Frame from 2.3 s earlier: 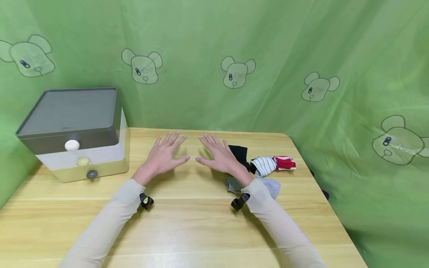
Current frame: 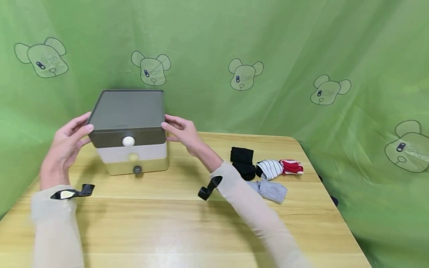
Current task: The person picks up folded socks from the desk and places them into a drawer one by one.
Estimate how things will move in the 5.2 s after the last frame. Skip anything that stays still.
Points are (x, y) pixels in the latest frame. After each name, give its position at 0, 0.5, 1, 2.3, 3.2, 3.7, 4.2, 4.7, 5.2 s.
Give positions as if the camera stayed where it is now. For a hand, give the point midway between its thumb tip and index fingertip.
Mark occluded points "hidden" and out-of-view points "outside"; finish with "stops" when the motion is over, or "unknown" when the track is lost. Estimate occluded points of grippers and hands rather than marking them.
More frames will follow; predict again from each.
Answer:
three-tier plastic drawer cabinet: (130, 132) (172, 129) (189, 127) stops
dark gray drawer with white knob: (129, 138) (172, 135) (189, 133) (190, 132) (190, 133) (189, 135) (190, 143) (189, 150) (188, 152)
white drawer with yellow knob: (133, 154) (172, 150) (188, 148) (187, 147) (187, 147) (187, 147) hidden hidden hidden
left hand: (105, 121) (152, 117) (170, 114) (171, 105) stops
right hand: (175, 120) (216, 121) (231, 119) (217, 130) (202, 137) (201, 139) (202, 152) (201, 167) (200, 173)

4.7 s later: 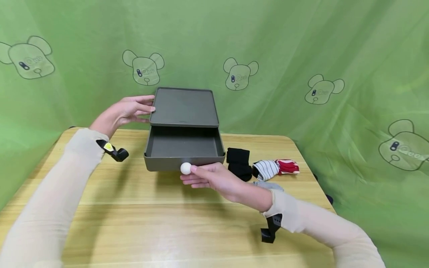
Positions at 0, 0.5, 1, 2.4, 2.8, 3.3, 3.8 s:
right hand: (197, 169) (196, 176) (198, 182) (249, 158) (248, 165) (246, 169) (246, 170)

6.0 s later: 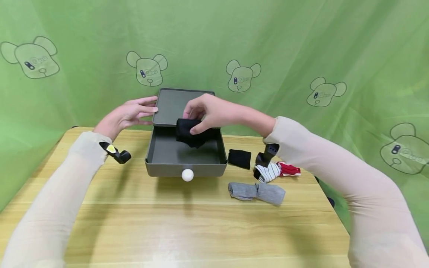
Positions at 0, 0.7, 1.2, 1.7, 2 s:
folded black sock: hidden (176, 141) (171, 150) stops

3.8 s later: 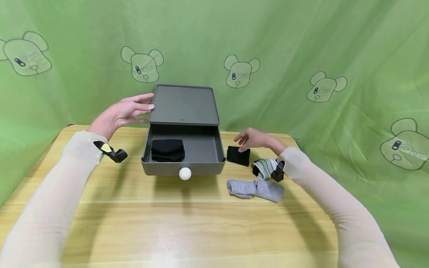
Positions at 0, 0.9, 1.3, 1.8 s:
right hand: (247, 145) (245, 155) (245, 156) (246, 151)

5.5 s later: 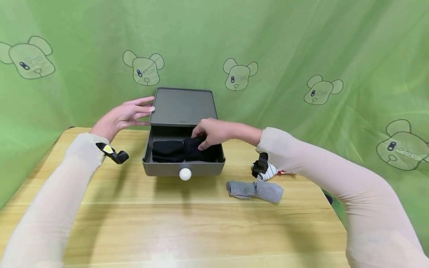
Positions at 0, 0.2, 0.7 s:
right hand: (208, 147) (206, 144) (205, 138)

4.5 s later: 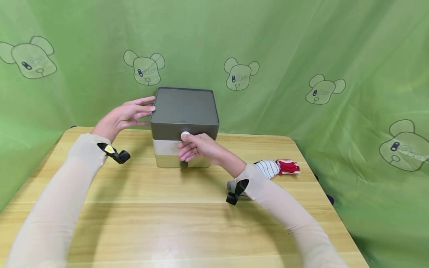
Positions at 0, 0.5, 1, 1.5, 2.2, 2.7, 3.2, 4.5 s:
white drawer with yellow knob: (183, 148) (183, 148) (184, 148) (183, 149) (183, 159) (184, 164) stops
right hand: (190, 143) (196, 149) (197, 153) (194, 153) (194, 173) (195, 184) (194, 190) (248, 178)

